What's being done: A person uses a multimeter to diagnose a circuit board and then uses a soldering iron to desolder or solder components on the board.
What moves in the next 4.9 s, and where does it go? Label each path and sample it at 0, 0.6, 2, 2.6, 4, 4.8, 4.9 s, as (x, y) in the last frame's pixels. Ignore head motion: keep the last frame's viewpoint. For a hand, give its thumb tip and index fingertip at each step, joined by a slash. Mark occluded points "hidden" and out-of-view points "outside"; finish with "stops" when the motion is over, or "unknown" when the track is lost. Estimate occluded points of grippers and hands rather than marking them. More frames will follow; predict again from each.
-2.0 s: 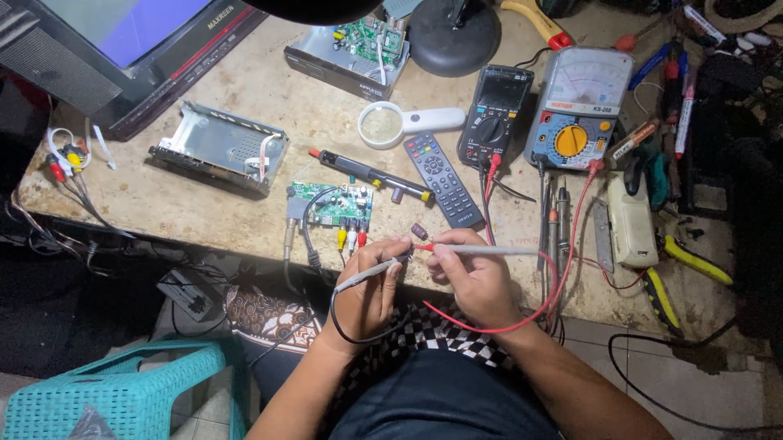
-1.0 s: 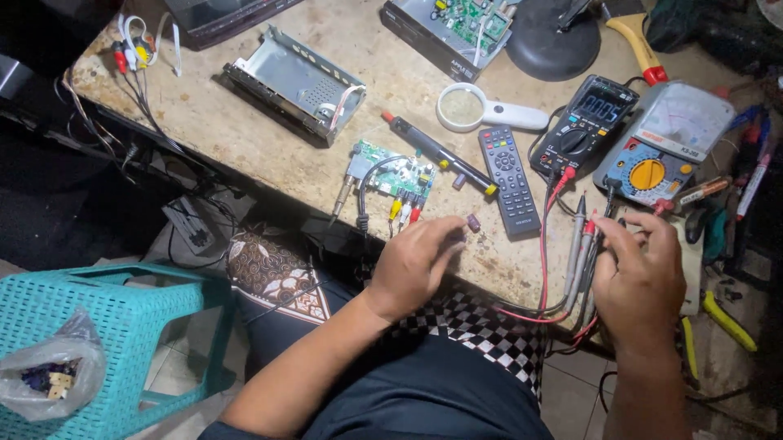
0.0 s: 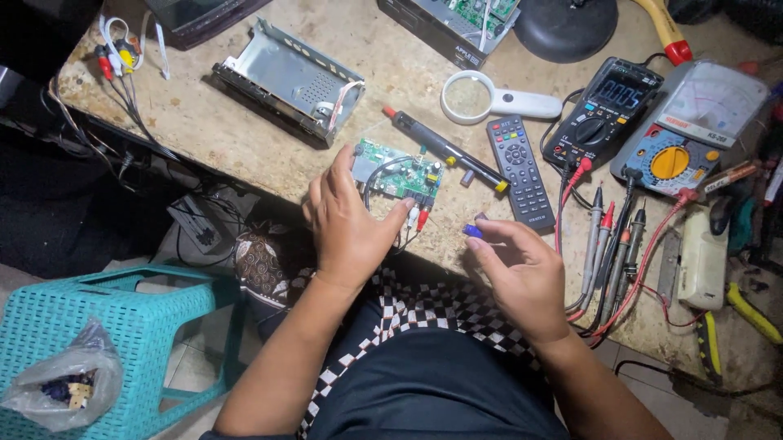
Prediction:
small blue capacitor: (472, 231) (443, 207) (432, 202) (430, 219) (431, 209) stops
green circuit board with plugged-in cables: (396, 172) (392, 191) (398, 198) (400, 205) stops
left hand: (409, 207)/(348, 145) (408, 218)/(341, 168) (404, 220)/(348, 175) (403, 225)/(350, 186) (404, 228)/(352, 191) stops
right hand: (468, 239)/(477, 221) (450, 213)/(454, 197) (428, 213)/(436, 206) (432, 231)/(427, 231) (428, 223)/(433, 218) stops

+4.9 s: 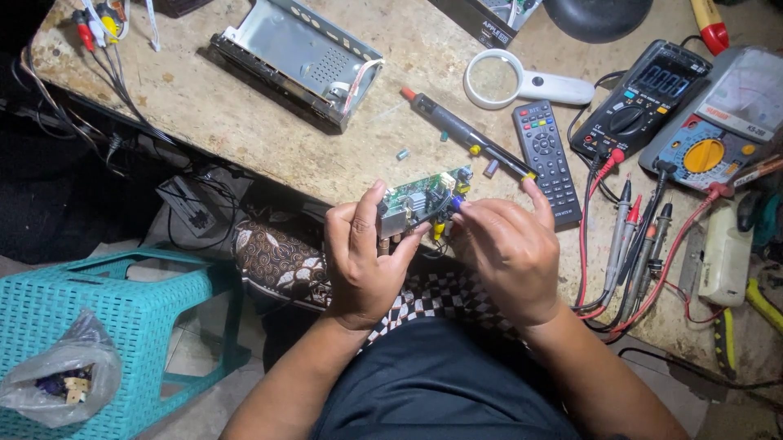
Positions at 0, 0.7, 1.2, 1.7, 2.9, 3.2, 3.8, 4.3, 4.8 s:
small blue capacitor: (456, 203) (452, 200) (450, 198) hidden (430, 188) (431, 190) (431, 191) (430, 191) (446, 194)
green circuit board with plugged-in cables: (418, 200) (416, 199) (414, 200) (397, 188) (402, 197) (402, 197) (403, 198) (401, 199) (413, 197)
left hand: (426, 225)/(379, 183) (424, 223)/(374, 179) (424, 224)/(374, 179) (410, 218)/(358, 161) (410, 230)/(383, 183) (410, 229)/(384, 185) (409, 230)/(385, 186) (409, 229)/(384, 185) (411, 227)/(390, 181)
right hand: (454, 217)/(458, 209) (455, 214)/(455, 207) (450, 212)/(454, 205) (436, 198)/(433, 186) (439, 201)/(433, 190) (438, 203)/(430, 195) (439, 201)/(431, 196) (437, 202)/(428, 197) (454, 205)/(451, 199)

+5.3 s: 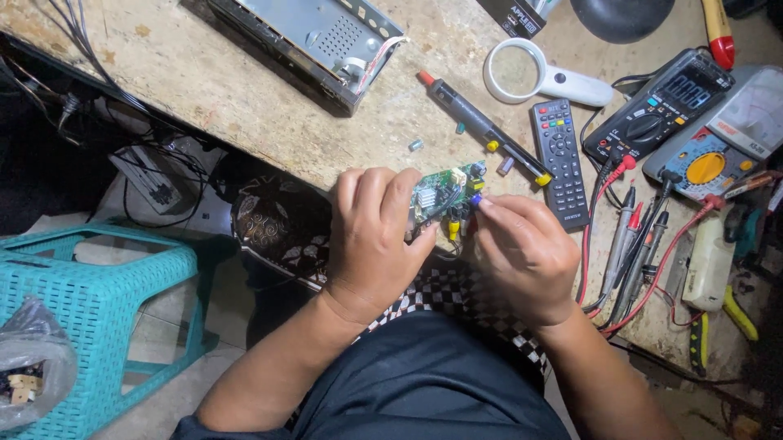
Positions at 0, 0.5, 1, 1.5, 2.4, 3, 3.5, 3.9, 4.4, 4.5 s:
small blue capacitor: (476, 200) (497, 214) (494, 210) (485, 198) (485, 201) (483, 203) (486, 199) (484, 199) stops
green circuit board with plugged-in cables: (437, 194) (438, 186) (433, 187) (440, 189) (444, 194) (446, 198) (452, 201) (448, 201) (444, 200) (441, 201)
left hand: (429, 225)/(419, 175) (422, 214)/(411, 164) (420, 217)/(413, 169) (428, 224)/(424, 171) (434, 228)/(427, 181) (435, 229)/(426, 181) (443, 224)/(439, 184) (441, 222)/(435, 183) (437, 224)/(429, 181) (434, 226)/(425, 180)
right hand: (480, 210)/(475, 205) (500, 226)/(501, 223) (496, 219)/(503, 214) (491, 204)/(496, 195) (484, 208)/(497, 208) (480, 207)/(490, 215) (487, 205)/(491, 210) stops

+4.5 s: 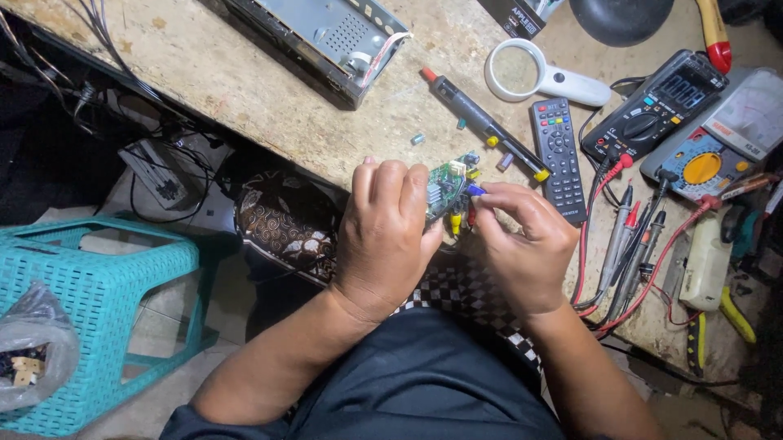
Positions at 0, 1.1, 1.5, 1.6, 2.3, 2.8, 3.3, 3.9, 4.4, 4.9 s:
small blue capacitor: (475, 189) (476, 185) (472, 184) (472, 185) (472, 184) (467, 184) (515, 191) (511, 177) stops
green circuit board with plugged-in cables: (438, 189) (441, 189) (439, 187) (439, 187) (447, 187) (444, 187) (440, 170) (603, 97) (554, 155) (562, 220)
left hand: (431, 215)/(423, 168) (430, 212)/(423, 173) (427, 215)/(421, 165) (430, 218)/(424, 167) (434, 209)/(433, 171) (435, 214)/(430, 170) (433, 202)/(424, 151) (551, 141)/(563, 80) (526, 190)/(526, 129) (546, 247)/(569, 174)
right hand: (479, 197)/(481, 198) (482, 194)/(480, 192) (478, 194)/(475, 191) (477, 192)/(479, 185) (474, 191)/(476, 189) (469, 197)/(471, 191) (511, 203)/(523, 199) (535, 230)/(541, 213) (552, 275)/(563, 262) (550, 310)/(564, 268)

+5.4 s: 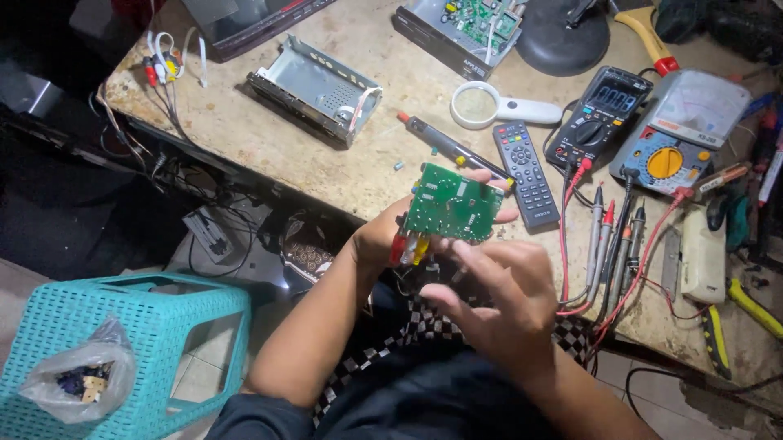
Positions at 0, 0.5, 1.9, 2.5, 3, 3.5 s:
green circuit board with plugged-in cables: (454, 204) (467, 191) (474, 146) (430, 172) (426, 189) (434, 184)
left hand: (443, 247)/(488, 175) (435, 215)/(495, 177) (400, 161)/(398, 141) (383, 184)/(382, 172) (383, 194)/(381, 191) (340, 186)/(331, 173)
right hand: (430, 286)/(464, 243) (463, 219)/(508, 183) (475, 175)/(504, 136) (436, 197)/(449, 155) (424, 214)/(443, 176) (500, 239)/(512, 215)

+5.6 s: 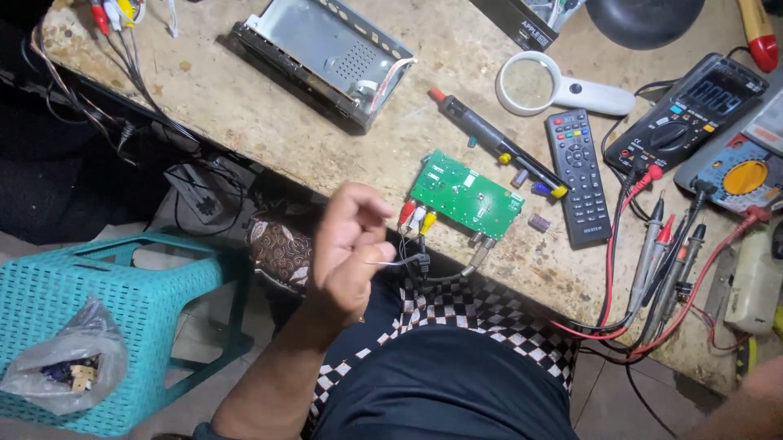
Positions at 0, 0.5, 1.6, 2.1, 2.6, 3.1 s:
soldering iron: hidden (507, 221) (540, 228) (537, 226) (537, 226) (664, 228)
thin solder wire: (394, 263) (455, 266) (390, 189) (391, 187) (393, 188) (470, 287)
left hand: (385, 251)/(380, 222) (440, 262)/(436, 274) (378, 193)/(372, 187) (379, 193)/(373, 187) (384, 192)/(378, 186) (457, 297)/(454, 286)

